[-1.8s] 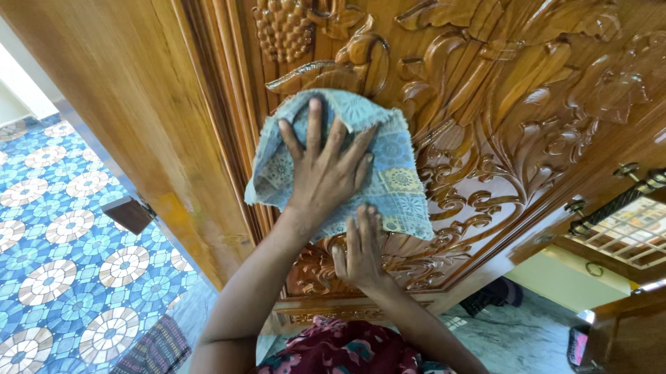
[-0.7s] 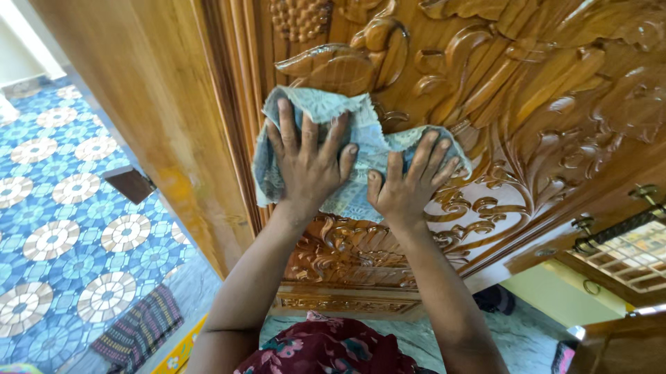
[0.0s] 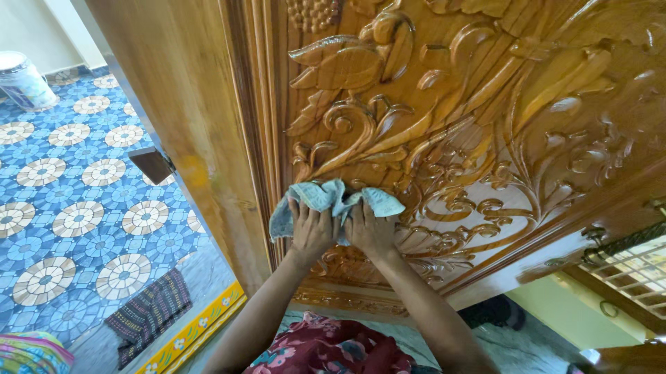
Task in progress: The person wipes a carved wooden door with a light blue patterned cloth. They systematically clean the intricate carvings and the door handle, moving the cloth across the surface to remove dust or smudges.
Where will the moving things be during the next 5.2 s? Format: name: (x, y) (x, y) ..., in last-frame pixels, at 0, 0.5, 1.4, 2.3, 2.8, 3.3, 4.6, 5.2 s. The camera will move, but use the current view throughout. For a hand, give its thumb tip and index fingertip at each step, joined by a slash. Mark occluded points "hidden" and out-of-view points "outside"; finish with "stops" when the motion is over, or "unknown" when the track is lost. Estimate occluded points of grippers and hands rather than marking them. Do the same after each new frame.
light blue patterned cloth: (336, 209) (350, 235) (432, 145) (380, 187) (366, 222) (367, 238) (454, 152) (427, 204)
left hand: (338, 217)/(327, 193) (346, 248)/(346, 225) (430, 143)/(425, 109) (367, 187)/(370, 167) (361, 230)/(365, 212) (363, 253)/(368, 233) (454, 167)/(465, 132) (416, 218)/(427, 199)
right hand: (348, 216)/(357, 201) (351, 248)/(369, 231) (442, 147)/(488, 110) (380, 186)/(396, 161) (369, 224)/(374, 216) (374, 251)/(385, 235) (463, 170)/(491, 133) (428, 214)/(442, 191)

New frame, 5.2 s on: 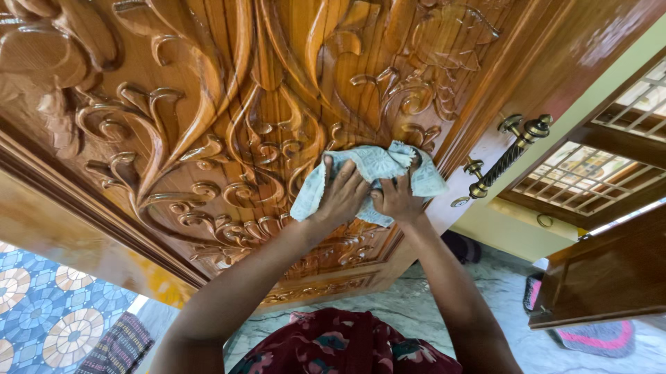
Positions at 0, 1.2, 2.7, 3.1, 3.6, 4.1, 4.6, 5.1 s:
light blue patterned cloth: (369, 179) (366, 227) (449, 161) (438, 185) (442, 190) (447, 196) (473, 192) (497, 176)
left hand: (364, 194)/(369, 174) (363, 241)/(369, 226) (457, 171)/(467, 150) (446, 194)/(455, 175) (449, 199)/(458, 180) (461, 206)/(471, 187) (455, 218)/(464, 201) (471, 212)/(491, 190)
right hand: (373, 188)/(379, 162) (366, 232)/(367, 216) (442, 156)/(455, 143) (437, 182)/(445, 173) (448, 189)/(454, 181) (452, 188)/(456, 180) (486, 173)/(488, 165) (524, 143)/(524, 133)

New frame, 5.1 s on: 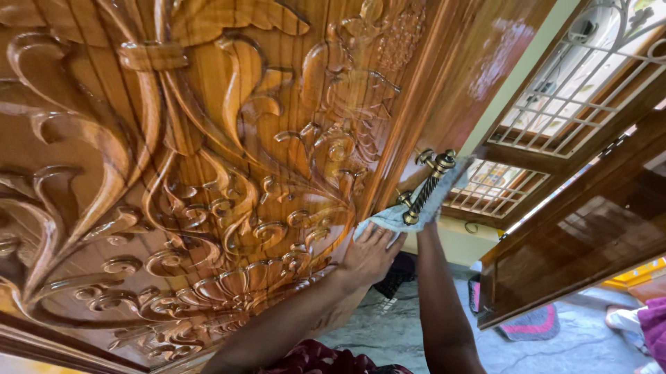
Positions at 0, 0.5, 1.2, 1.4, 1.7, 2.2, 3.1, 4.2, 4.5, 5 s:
light blue patterned cloth: (408, 211) (406, 222) (390, 250) (438, 209) (435, 162) (428, 192) (405, 202) (413, 193) (403, 211) (337, 163)
left hand: (389, 254)/(403, 229) (401, 259)/(410, 231) (398, 286)/(395, 248) (428, 258)/(423, 211) (454, 207)/(436, 155) (439, 240)/(429, 190) (415, 246)/(413, 202) (420, 237)/(413, 196) (403, 256)/(397, 217) (383, 194)/(366, 153)
right hand: (426, 174)/(425, 165) (427, 205)/(428, 194) (414, 245)/(412, 238) (476, 221)/(469, 204) (455, 171)/(451, 152) (436, 208)/(434, 191) (416, 221)/(416, 203) (418, 210)/(425, 188) (403, 232)/(413, 212) (358, 192)/(385, 167)

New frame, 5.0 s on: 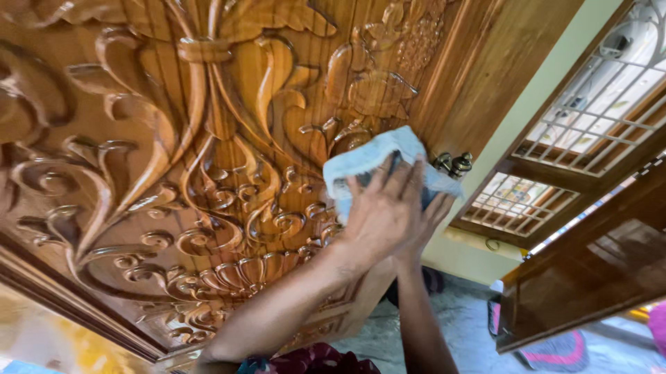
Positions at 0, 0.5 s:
light blue patterned cloth: (383, 170) (352, 162)
left hand: (428, 202)/(416, 163) (377, 189)/(399, 143)
right hand: (396, 200)/(424, 180) (349, 189)/(364, 165)

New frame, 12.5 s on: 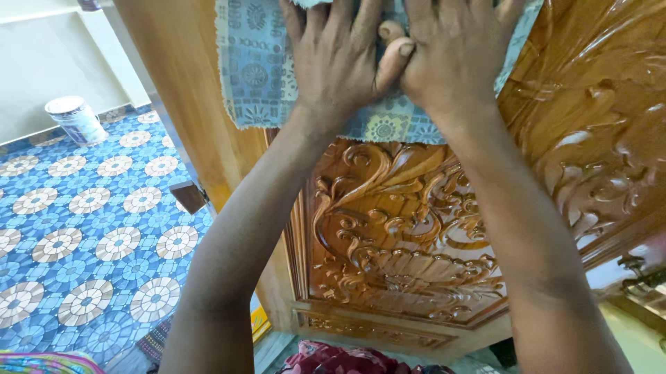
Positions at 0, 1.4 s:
light blue patterned cloth: (364, 68) (364, 102)
left hand: (412, 39)/outside (389, 108)/(371, 45)

